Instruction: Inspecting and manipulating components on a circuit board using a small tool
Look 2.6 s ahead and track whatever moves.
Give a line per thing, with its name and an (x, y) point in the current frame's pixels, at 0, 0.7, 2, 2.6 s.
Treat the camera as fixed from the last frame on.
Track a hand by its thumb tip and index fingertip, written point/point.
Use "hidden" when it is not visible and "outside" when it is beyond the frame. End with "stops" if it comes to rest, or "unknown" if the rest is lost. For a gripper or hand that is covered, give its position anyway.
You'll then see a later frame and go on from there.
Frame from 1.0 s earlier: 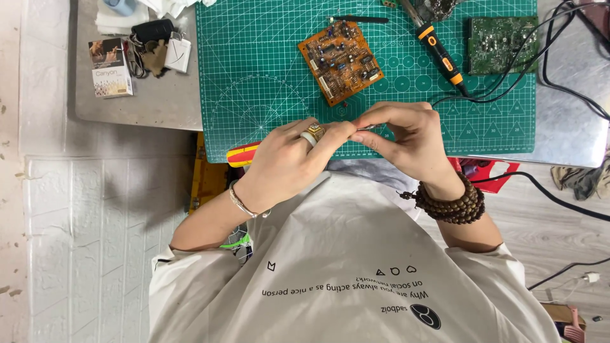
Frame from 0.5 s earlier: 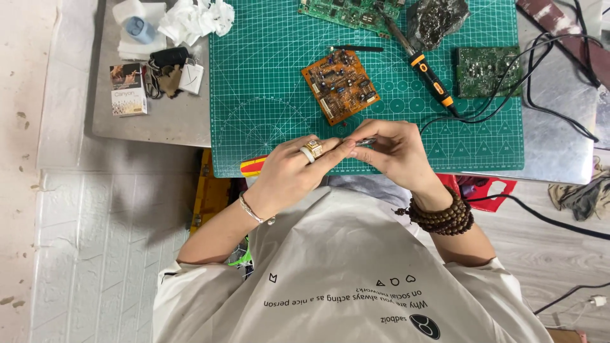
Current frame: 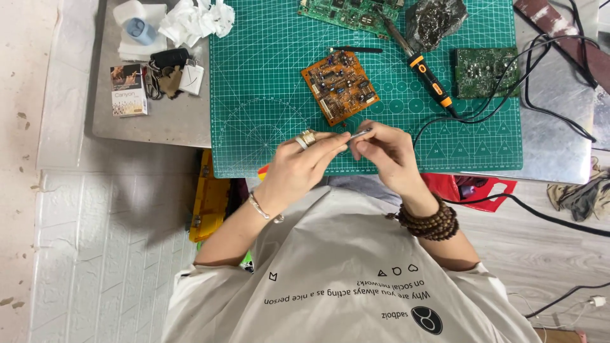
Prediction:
red and yellow screwdriver: (264, 171) (278, 175) (289, 104) (287, 102)
small flat electronic component: (361, 135) (373, 138) (379, 117) (379, 118)
left hand: (338, 145)/(349, 142) (352, 149)/(362, 141) (357, 116)/(352, 116) (351, 117)/(361, 103)
right hand: (355, 142)/(350, 152) (364, 145)/(360, 153) (364, 119)/(363, 119) (362, 117)/(364, 119)

